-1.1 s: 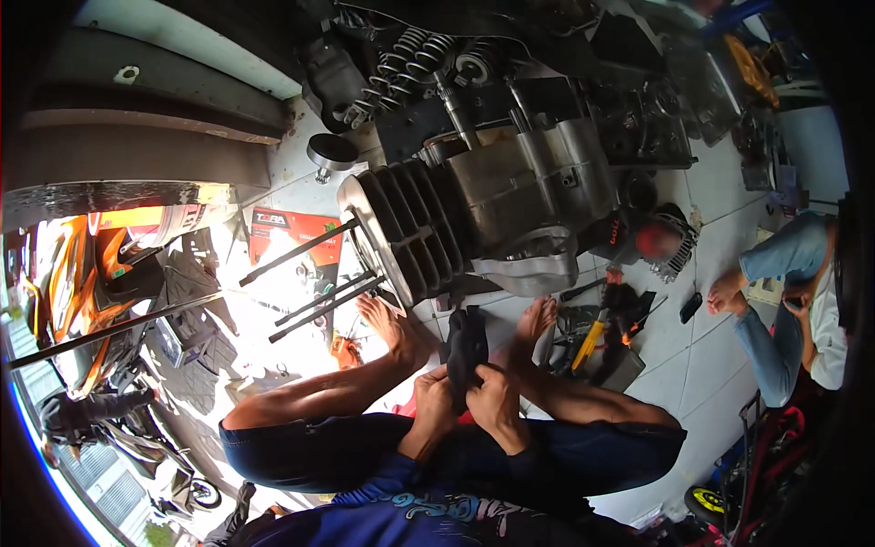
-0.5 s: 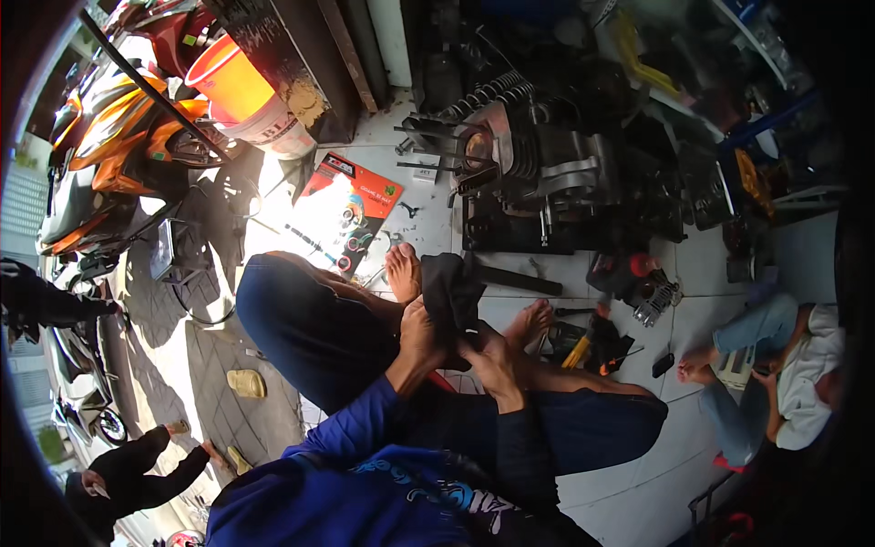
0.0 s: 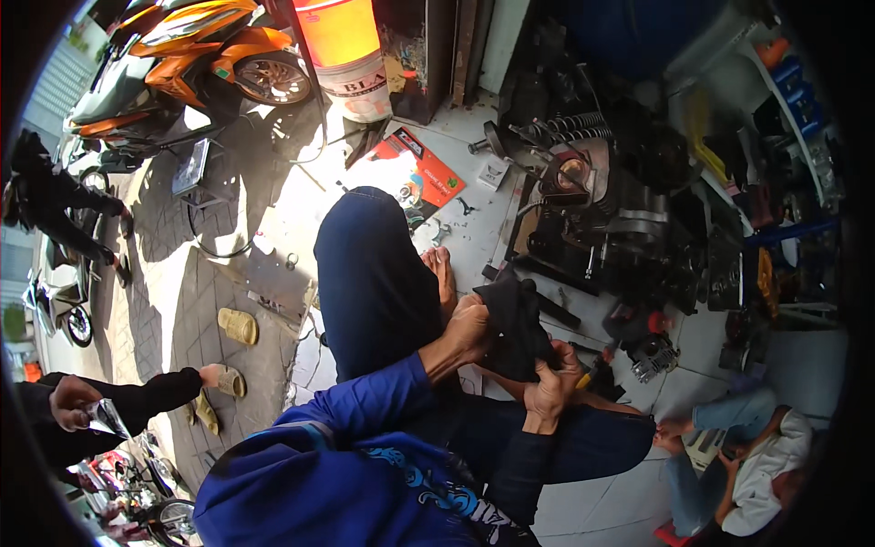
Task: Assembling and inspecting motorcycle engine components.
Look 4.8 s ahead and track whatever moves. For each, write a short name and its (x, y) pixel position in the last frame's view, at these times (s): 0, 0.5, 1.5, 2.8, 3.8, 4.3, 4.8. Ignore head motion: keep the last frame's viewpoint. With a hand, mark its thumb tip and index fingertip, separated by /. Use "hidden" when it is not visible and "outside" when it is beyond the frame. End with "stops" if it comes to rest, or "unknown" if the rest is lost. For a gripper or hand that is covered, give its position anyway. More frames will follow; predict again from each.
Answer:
black cloth rag: (515, 328) (523, 280) (476, 286) (469, 297) stops
silver sealant tube: (109, 417) (109, 417) (253, 454) (494, 342) (480, 345) (491, 311) (485, 294)
small grey tube cap: hidden hidden hidden (524, 337) (530, 339) (558, 259) hidden
left hand: (507, 309)/(519, 288) (500, 307)/(504, 306) (200, 458)/(189, 416) (481, 339)/(490, 334) (471, 341)/(482, 336) (495, 316)/(495, 305) (492, 303)/(488, 292)
right hand: (532, 356)/(548, 342) (535, 300)/(529, 307) (270, 406)/(273, 416) (522, 339)/(528, 330) (531, 343)/(537, 326) (556, 266)/(562, 255) (552, 305)/(557, 283)

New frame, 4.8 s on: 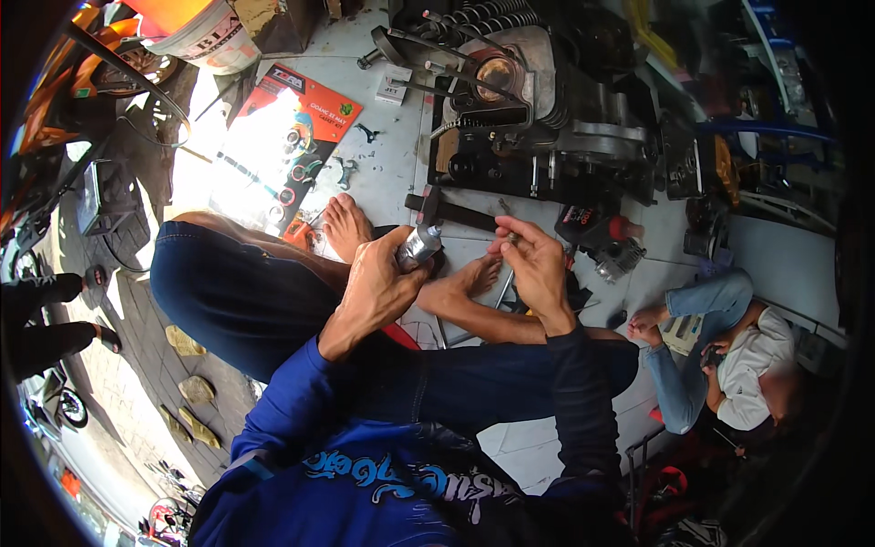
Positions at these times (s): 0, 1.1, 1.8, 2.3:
silver sealant tube: (417, 248) (435, 281) stops
left hand: (427, 263)/(420, 248) (437, 290)/(441, 267) (440, 289)/(434, 274) (436, 283)/(430, 268)
right hand: (501, 241)/(504, 213) (481, 288)/(480, 265) (466, 294)/(479, 274) (468, 291)/(473, 271)

